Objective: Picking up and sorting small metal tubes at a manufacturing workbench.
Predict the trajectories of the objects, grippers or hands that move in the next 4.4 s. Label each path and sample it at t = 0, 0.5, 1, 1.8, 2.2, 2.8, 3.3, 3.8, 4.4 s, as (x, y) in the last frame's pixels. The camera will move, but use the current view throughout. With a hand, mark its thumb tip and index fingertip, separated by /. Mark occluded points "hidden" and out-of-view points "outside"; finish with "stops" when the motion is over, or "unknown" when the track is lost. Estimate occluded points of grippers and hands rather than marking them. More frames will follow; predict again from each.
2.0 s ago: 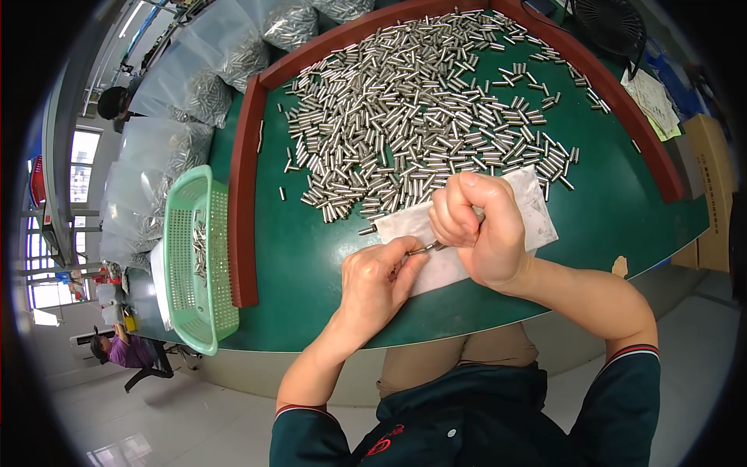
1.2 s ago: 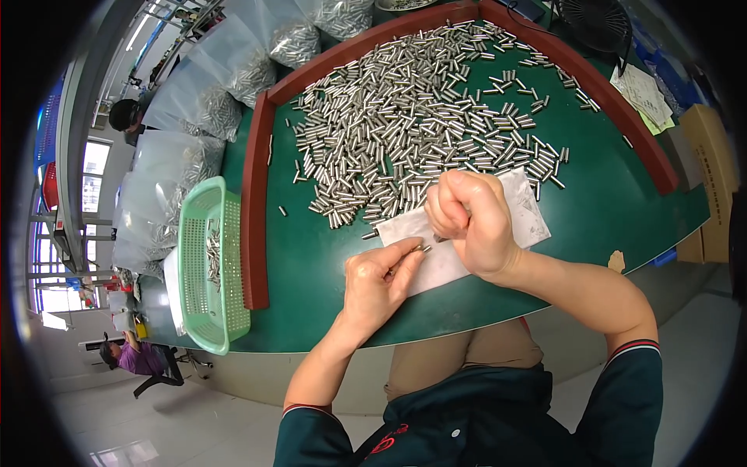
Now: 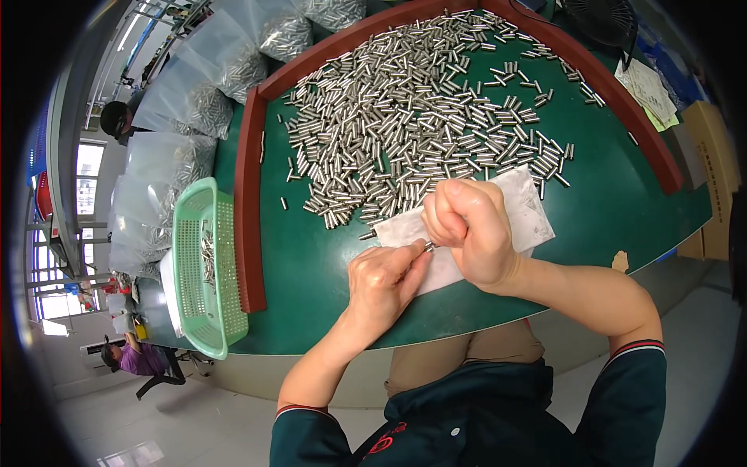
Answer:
small metal tube: (427, 246) (426, 248) (406, 233) (370, 208) hidden hidden hidden hidden hidden
small metal tube: (368, 236) (368, 236) (368, 236) (368, 236) (368, 236) (364, 225) (360, 215) (363, 219) (429, 249)
left hand: (422, 257)/(419, 250) (420, 257)/(419, 252) (411, 240)/(406, 241) (356, 205)/(382, 200) (308, 196)/(327, 219) (361, 230)/(358, 231) (360, 221)/(360, 215) (362, 221)/(369, 215) (430, 259)/(416, 256)
right hand: (448, 181)/(463, 230) (430, 200)/(448, 240) (442, 175)/(457, 224) (451, 174)/(468, 219) (451, 172)/(471, 219) (452, 170)/(469, 215) (449, 167)/(466, 215) (448, 168)/(465, 217) (461, 172)/(470, 225)

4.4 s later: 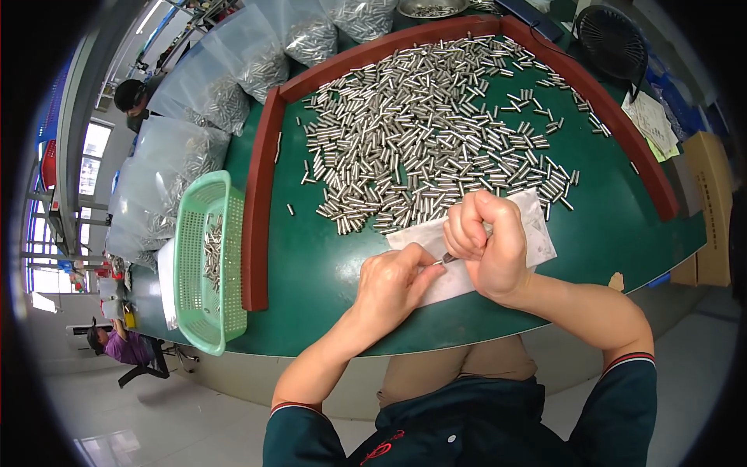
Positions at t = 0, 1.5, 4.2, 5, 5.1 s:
left hand: (437, 272)/(424, 269) (435, 274)/(420, 271) (342, 231)/(331, 233) (328, 238)/(326, 234) (328, 238)/(326, 233)
right hand: (477, 192)/(481, 242) (475, 198)/(479, 245) (467, 196)/(481, 242) (463, 187)/(477, 232) (463, 187)/(478, 231)

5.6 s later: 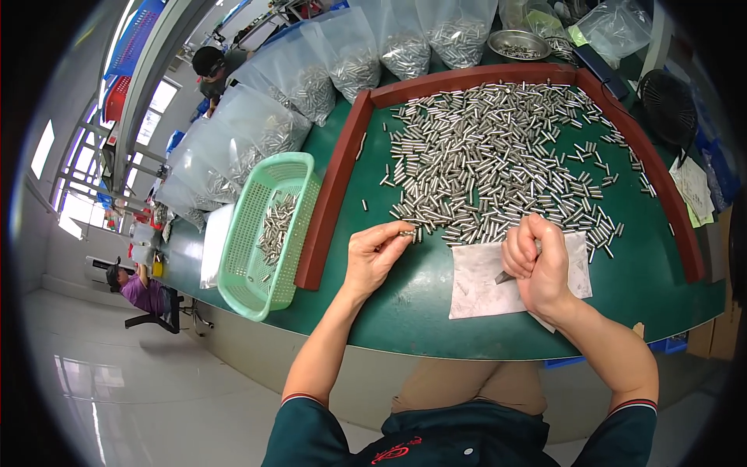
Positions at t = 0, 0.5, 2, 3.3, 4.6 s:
small metal tube: (406, 233) (442, 261) (480, 285) (475, 283) (492, 295)
left hand: (404, 238)/(407, 229) (438, 264)/(439, 256) (480, 292)/(477, 283) (470, 287)/(471, 280) (477, 289)/(480, 274)
right hand: (528, 216)/(532, 257) (528, 222)/(532, 263) (534, 231)/(534, 271) (532, 230)/(533, 271) (537, 224)/(537, 265)

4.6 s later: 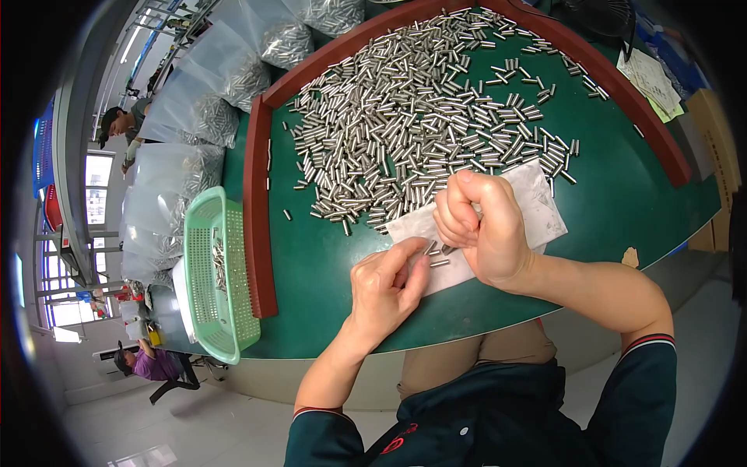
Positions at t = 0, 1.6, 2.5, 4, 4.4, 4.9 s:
left hand: (424, 263)/(420, 247) (423, 258)/(414, 254) (424, 259)/(417, 251) (416, 252)/(409, 247) stops
right hand: (458, 175)/(474, 223) (456, 177)/(472, 224) (438, 197)/(460, 239) (451, 169)/(471, 215) (447, 185)/(466, 229) (449, 184)/(469, 230)

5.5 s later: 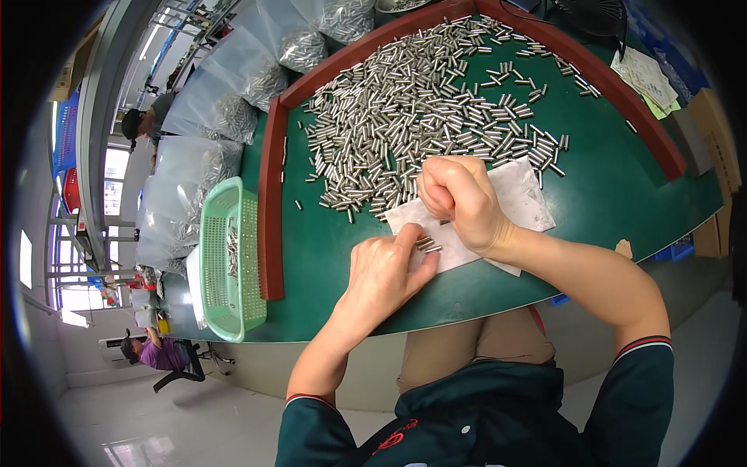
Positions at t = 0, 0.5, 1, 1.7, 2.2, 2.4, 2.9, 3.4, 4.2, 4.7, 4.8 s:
handful of small metal tubes: hidden hidden (385, 203) (366, 213) (373, 217) (370, 218) hidden hidden hidden hidden hidden
small metal tube: hidden hidden hidden hidden hidden hidden hidden (368, 211) (368, 211) (392, 223) (390, 224)
left hand: (428, 256)/(415, 243) (418, 250)/(413, 256) (379, 202)/(387, 199) (360, 197)/(372, 205) (358, 195)/(381, 201) (355, 194)/(378, 201) (211, 244)/(203, 241) (301, 217)/(303, 204) (385, 240)/(357, 235) (394, 230)/(377, 226) (382, 233)/(374, 230)
right hand: (429, 163)/(451, 204) (432, 163)/(453, 203) (440, 157)/(461, 198) (449, 147)/(468, 190) (450, 144)/(466, 188) (448, 144)/(467, 187) (451, 145)/(469, 187) (459, 141)/(475, 184) (452, 141)/(468, 184) stops

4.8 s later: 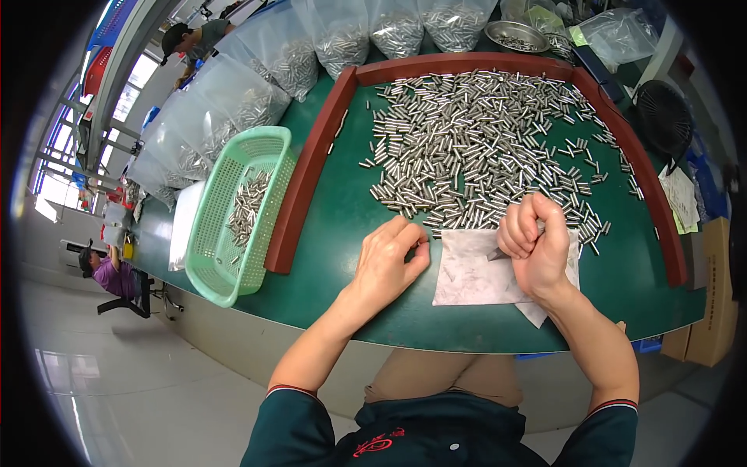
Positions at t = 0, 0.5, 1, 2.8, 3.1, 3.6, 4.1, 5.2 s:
small metal tube: (427, 239) (420, 239) (421, 235) (392, 222) (383, 225) hidden hidden hidden
small metal tube: hidden hidden hidden hidden hidden (393, 204) (399, 227) (395, 217)
left hand: (423, 246)/(417, 240) (418, 246)/(418, 239) (415, 241)/(417, 235) (385, 217)/(398, 218) (365, 203)/(384, 218) (387, 216)/(384, 206) (401, 236)/(394, 228) (388, 213)/(404, 213)

